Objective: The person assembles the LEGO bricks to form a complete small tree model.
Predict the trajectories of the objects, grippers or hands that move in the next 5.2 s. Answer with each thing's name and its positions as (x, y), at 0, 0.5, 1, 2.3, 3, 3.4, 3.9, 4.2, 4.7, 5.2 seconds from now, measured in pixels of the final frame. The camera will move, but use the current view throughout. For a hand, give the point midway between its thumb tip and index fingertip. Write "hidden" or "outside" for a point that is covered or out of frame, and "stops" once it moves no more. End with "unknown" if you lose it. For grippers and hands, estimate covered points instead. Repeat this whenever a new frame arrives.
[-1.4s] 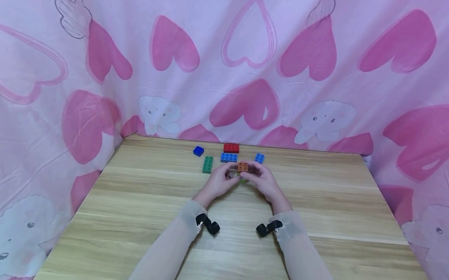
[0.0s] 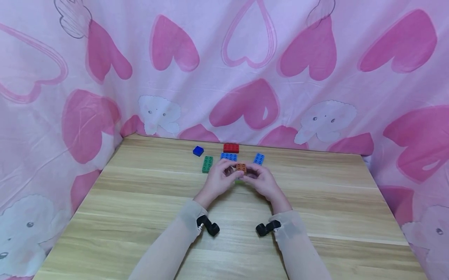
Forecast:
orange square brick: (241, 167) (228, 162) (231, 169) (231, 170) (231, 170) (231, 170) hidden hidden hidden hidden
long green brick: (208, 164) (208, 164) (208, 164) (207, 161) (214, 162) (222, 163) (231, 167) (232, 168) stops
left hand: (241, 168) (230, 165) (231, 169) (211, 158) (219, 160) (228, 160) (238, 166) (241, 166) stops

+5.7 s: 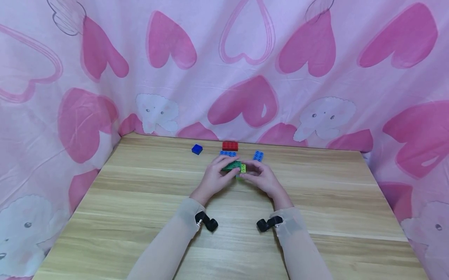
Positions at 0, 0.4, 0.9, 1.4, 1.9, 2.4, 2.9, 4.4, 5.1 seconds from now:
long light blue brick: (258, 156) (258, 156) (258, 158) (259, 163) (259, 163) (259, 160) (254, 162) (250, 164) (251, 165)
right hand: (242, 169) (258, 160) (258, 158) (257, 164) (258, 163) (257, 157) (251, 161) (246, 163) (246, 164)

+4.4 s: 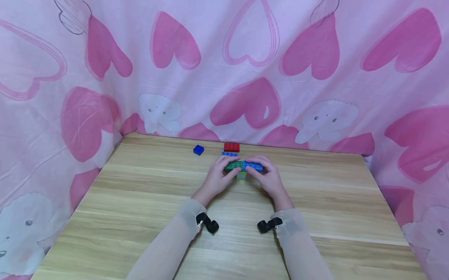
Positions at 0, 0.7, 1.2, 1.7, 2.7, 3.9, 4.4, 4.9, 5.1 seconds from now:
left hand: (241, 164) (240, 164) (240, 165) (242, 167) (226, 140) (232, 147) (229, 144) stops

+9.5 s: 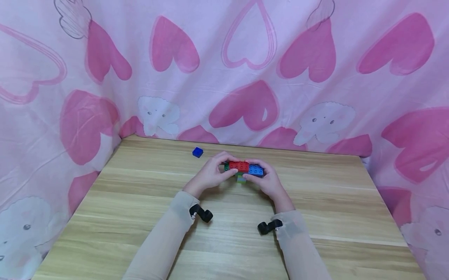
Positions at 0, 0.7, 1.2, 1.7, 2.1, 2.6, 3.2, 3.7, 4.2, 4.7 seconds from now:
left hand: (240, 167) (240, 166) (239, 166) (239, 166) (237, 165) (224, 153) (197, 147) (198, 150) stops

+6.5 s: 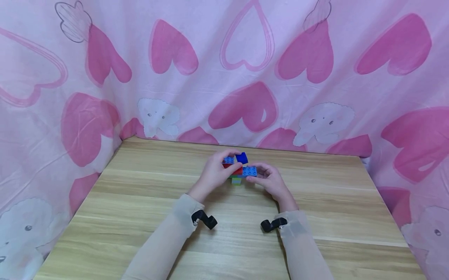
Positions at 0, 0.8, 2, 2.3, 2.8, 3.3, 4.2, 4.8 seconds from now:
dark blue square brick: (241, 158) (248, 169) (247, 168) (247, 169) (247, 169) (247, 169) (251, 170) (252, 170)
left hand: (242, 159) (249, 169) (248, 169) (248, 169) (248, 170) (248, 170) (242, 170) (234, 158)

